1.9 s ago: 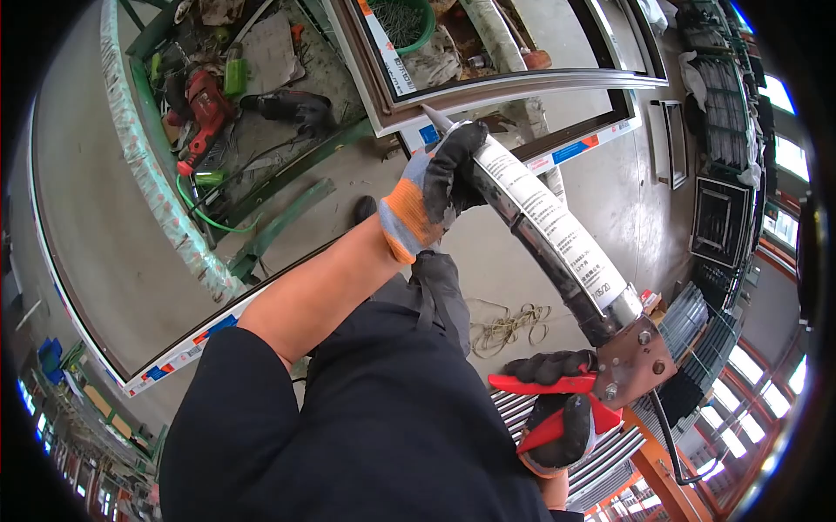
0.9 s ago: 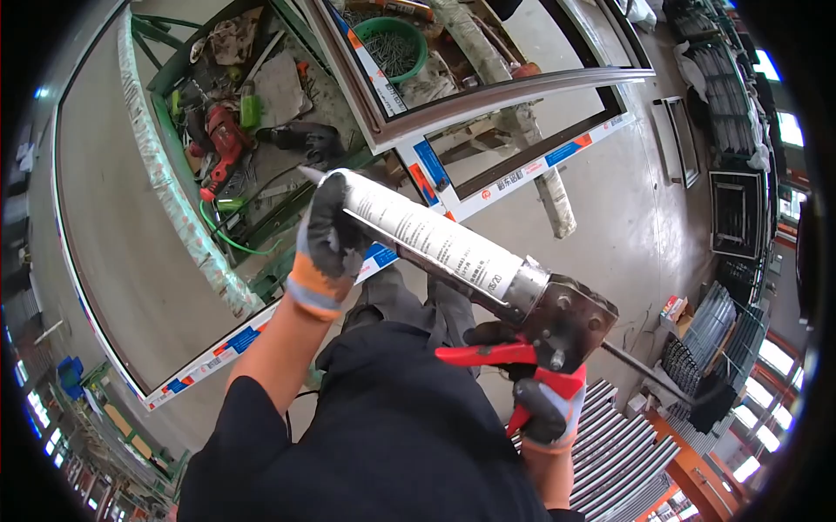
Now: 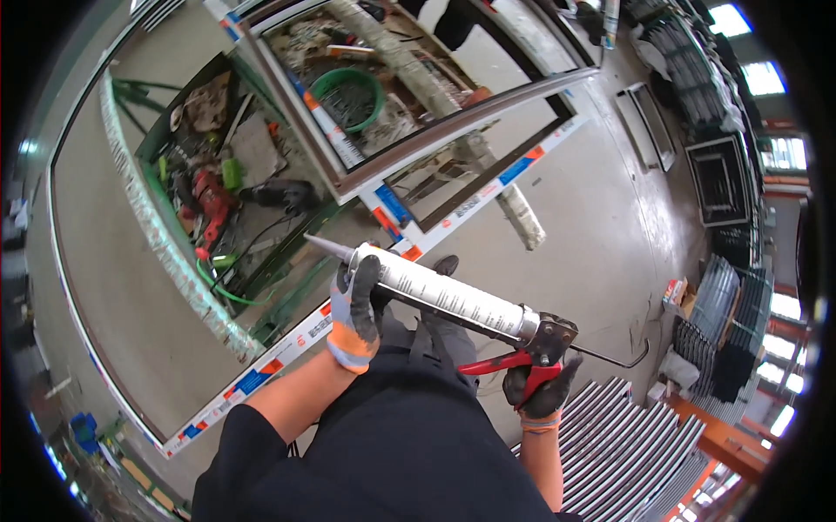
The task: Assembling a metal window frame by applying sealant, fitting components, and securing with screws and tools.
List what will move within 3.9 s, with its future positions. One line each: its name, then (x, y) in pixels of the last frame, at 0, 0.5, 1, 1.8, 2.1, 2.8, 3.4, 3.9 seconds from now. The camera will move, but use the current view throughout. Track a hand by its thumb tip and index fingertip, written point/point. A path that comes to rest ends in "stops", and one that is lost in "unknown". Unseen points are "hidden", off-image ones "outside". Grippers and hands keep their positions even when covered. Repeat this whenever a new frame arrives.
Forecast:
caulking gun with white sealant tube: (470, 307) (533, 308) (586, 305) (430, 272) (370, 259) (371, 225) hidden hidden
left hand: (367, 260)/(374, 247) (455, 263)/(453, 232) (297, 277)/(288, 264) (322, 280)/(309, 270) (321, 301)/(310, 288) (337, 274)/(323, 265) (321, 270)/(307, 267) (327, 248)/(315, 242)
right hand: (577, 360)/(532, 334) (612, 360)/(592, 336) (637, 328)/(617, 319) (434, 282)/(438, 275) (387, 258)/(378, 258) (383, 234)/(383, 221) (513, 278)/(510, 269) (561, 327)/(559, 329)

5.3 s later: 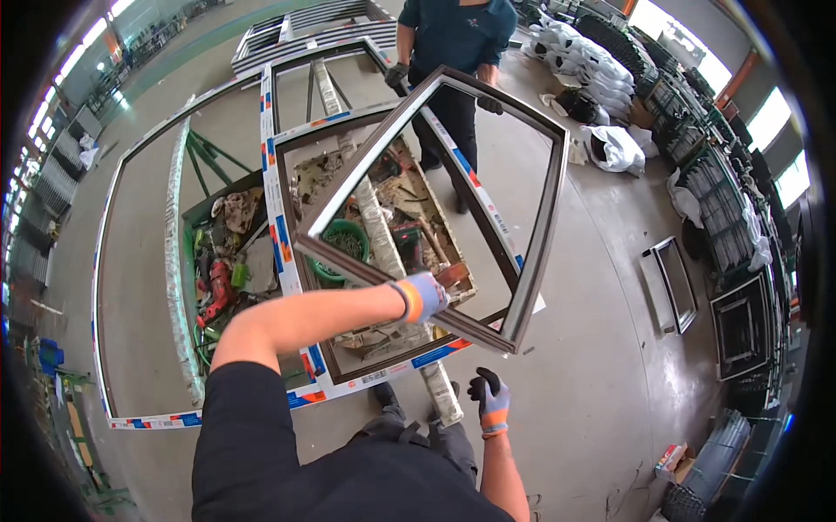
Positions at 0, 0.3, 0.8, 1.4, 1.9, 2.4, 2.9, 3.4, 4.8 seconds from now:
small metal window sash: (444, 202) (505, 185) (384, 134) (388, 229) (391, 230) (391, 229) (385, 235) (386, 248) (412, 266)
left hand: (429, 310)/(433, 301) (508, 323)/(510, 307) (468, 314)/(450, 286) (369, 407)/(355, 392) (389, 365)/(376, 356) (385, 343)/(374, 341) (377, 344)/(366, 348) (364, 344)/(354, 345) (420, 325)/(411, 333)
right hand: (484, 379)/(481, 371) (520, 323)/(506, 315) (490, 272)/(490, 282) (422, 351)/(438, 338) (426, 349)/(442, 339) (420, 334)/(437, 331) (476, 300)/(485, 305) (469, 296)/(473, 301) (451, 264)/(445, 260)

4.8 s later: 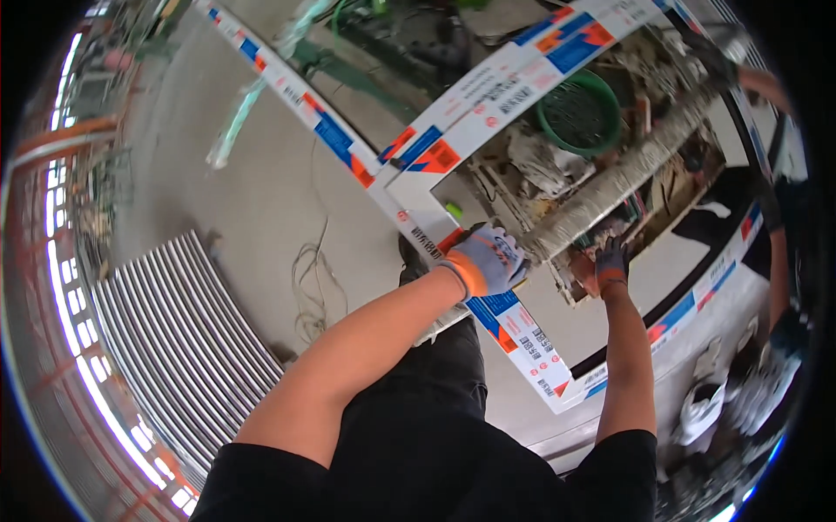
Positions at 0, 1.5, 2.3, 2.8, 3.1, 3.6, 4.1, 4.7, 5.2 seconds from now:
small metal window sash: (588, 209) (596, 186) (586, 178) (592, 184) (591, 177) (593, 185) (593, 185) (597, 189) (592, 198)
orange mallet with wooden handle: (588, 270) (435, 189) (431, 188) (447, 127) (423, 204) (433, 199) (418, 197) (457, 169) (457, 183)
left hand: (520, 271)/(507, 259) (535, 258)/(532, 255) (540, 252)/(546, 244) (527, 260)/(526, 256) (534, 251)/(536, 246) (541, 254)/(551, 237) (535, 255)/(540, 247) (524, 263)/(527, 260) (534, 256)/(536, 251)
right hand: (600, 258)/(604, 247) (469, 209)/(482, 176) (471, 208)/(480, 189) (460, 180)/(460, 170) (467, 226)/(479, 200) (467, 221)/(475, 191) (471, 209)/(472, 188) (506, 201)/(503, 190) (488, 213)/(507, 198)

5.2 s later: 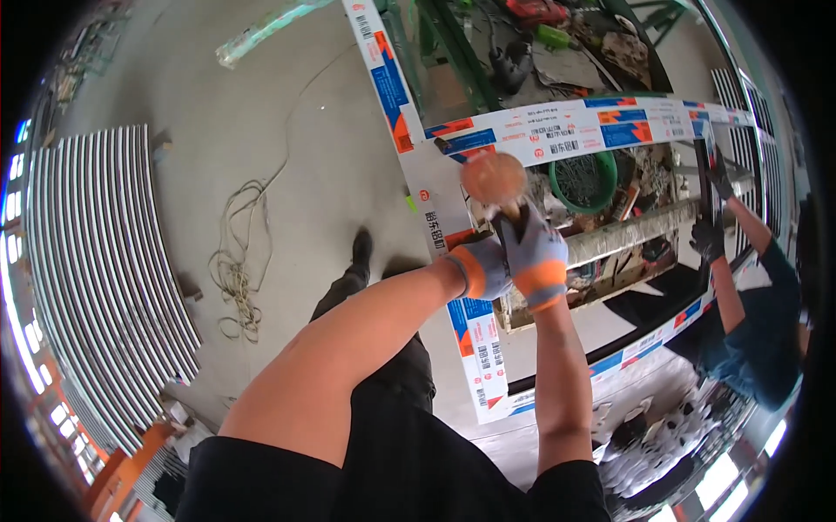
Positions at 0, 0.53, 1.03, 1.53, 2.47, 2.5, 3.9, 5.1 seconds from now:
small metal window sash: (581, 248) (563, 266) (588, 301) (601, 308) (633, 244) (635, 241) (593, 246) (596, 264)
orange mallet with wooden handle: (498, 188) (541, 412) (496, 426) (522, 445) (667, 174) (665, 165) (492, 177) (606, 280)
left hand: (512, 276)/(514, 272) (496, 272)/(492, 256) (502, 249)/(495, 229) (481, 236)/(483, 222) (485, 262)/(476, 250) (485, 262)/(477, 249) (509, 274)/(497, 264) (497, 271)/(484, 254)
right hand: (503, 225)/(520, 219) (513, 420)/(509, 420) (464, 413)/(470, 419) (471, 433)/(482, 435) (620, 209)/(622, 213) (618, 204)/(621, 210) (527, 237)/(539, 232) (567, 285)/(584, 281)

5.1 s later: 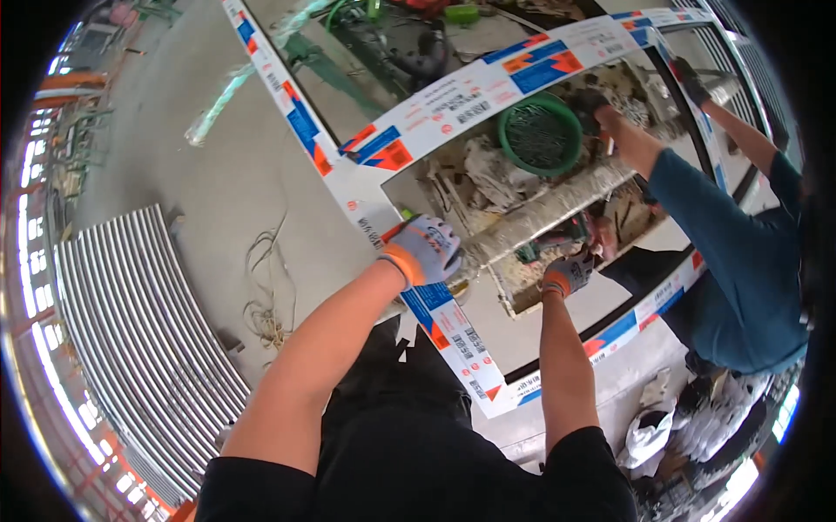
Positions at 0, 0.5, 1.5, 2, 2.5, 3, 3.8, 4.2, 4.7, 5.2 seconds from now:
small metal window sash: (555, 222) (563, 219) (563, 213) (564, 221) (562, 225) (560, 196) stops
green cordless drill: (550, 245) (569, 247) (584, 335) (590, 339) (586, 335) (589, 337) (593, 339) (593, 337) (547, 421) (523, 457)
small metal drill bit: hidden hidden hidden hidden hidden hidden hidden hidden (544, 329) (528, 366)
left hand: (458, 259)/(444, 245) (461, 261)/(449, 248) (450, 244)/(441, 229) (447, 246)/(442, 230) (443, 246)/(440, 229) (468, 197)/(480, 180) (493, 201)/(496, 196) (488, 171)/(480, 152) (538, 349)/(543, 332) (526, 390)/(529, 375)
right hand: (567, 256)/(585, 248) (541, 240)/(539, 222) (573, 332)/(587, 311) (578, 333)/(596, 312) (571, 332)/(587, 318) (574, 334)/(592, 317) (576, 334)/(594, 316) (578, 330)/(597, 311) (535, 401)/(558, 386) (500, 436)/(524, 412)

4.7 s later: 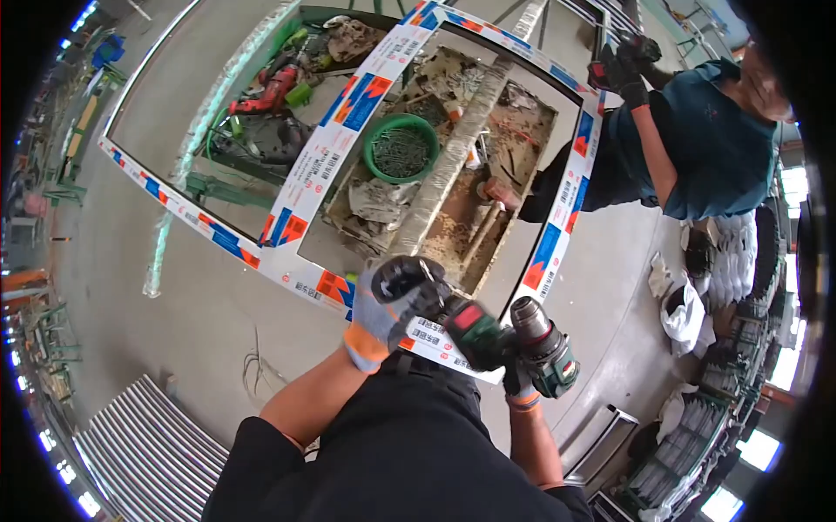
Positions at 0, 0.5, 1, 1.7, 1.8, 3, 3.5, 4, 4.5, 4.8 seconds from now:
green cordless drill: (516, 346) (489, 371) (499, 380) (508, 386) (511, 383) (479, 381) (458, 410) (403, 460) (303, 448) (216, 422)
small metal drill bit: (427, 271) (429, 300) (435, 311) (462, 356) (462, 357) (410, 317) (387, 353) (366, 399) (266, 387) (189, 370)
left hand: (431, 287)/(429, 274) (440, 317)/(437, 306) (442, 317)/(445, 317) (450, 357)/(454, 338) (451, 361)/(458, 345) (413, 333)/(450, 318) (393, 365)/(426, 365) (389, 456)/(386, 440) (277, 444)/(267, 430) (190, 408)/(188, 399)
right hand: (497, 339)/(504, 315) (459, 368)/(464, 340) (466, 378)/(479, 352) (470, 377)/(474, 358) (468, 381)/(479, 358) (436, 351)/(438, 340) (421, 372)/(415, 361) (380, 431)/(379, 410) (296, 433)/(290, 416) (223, 412)/(217, 398)

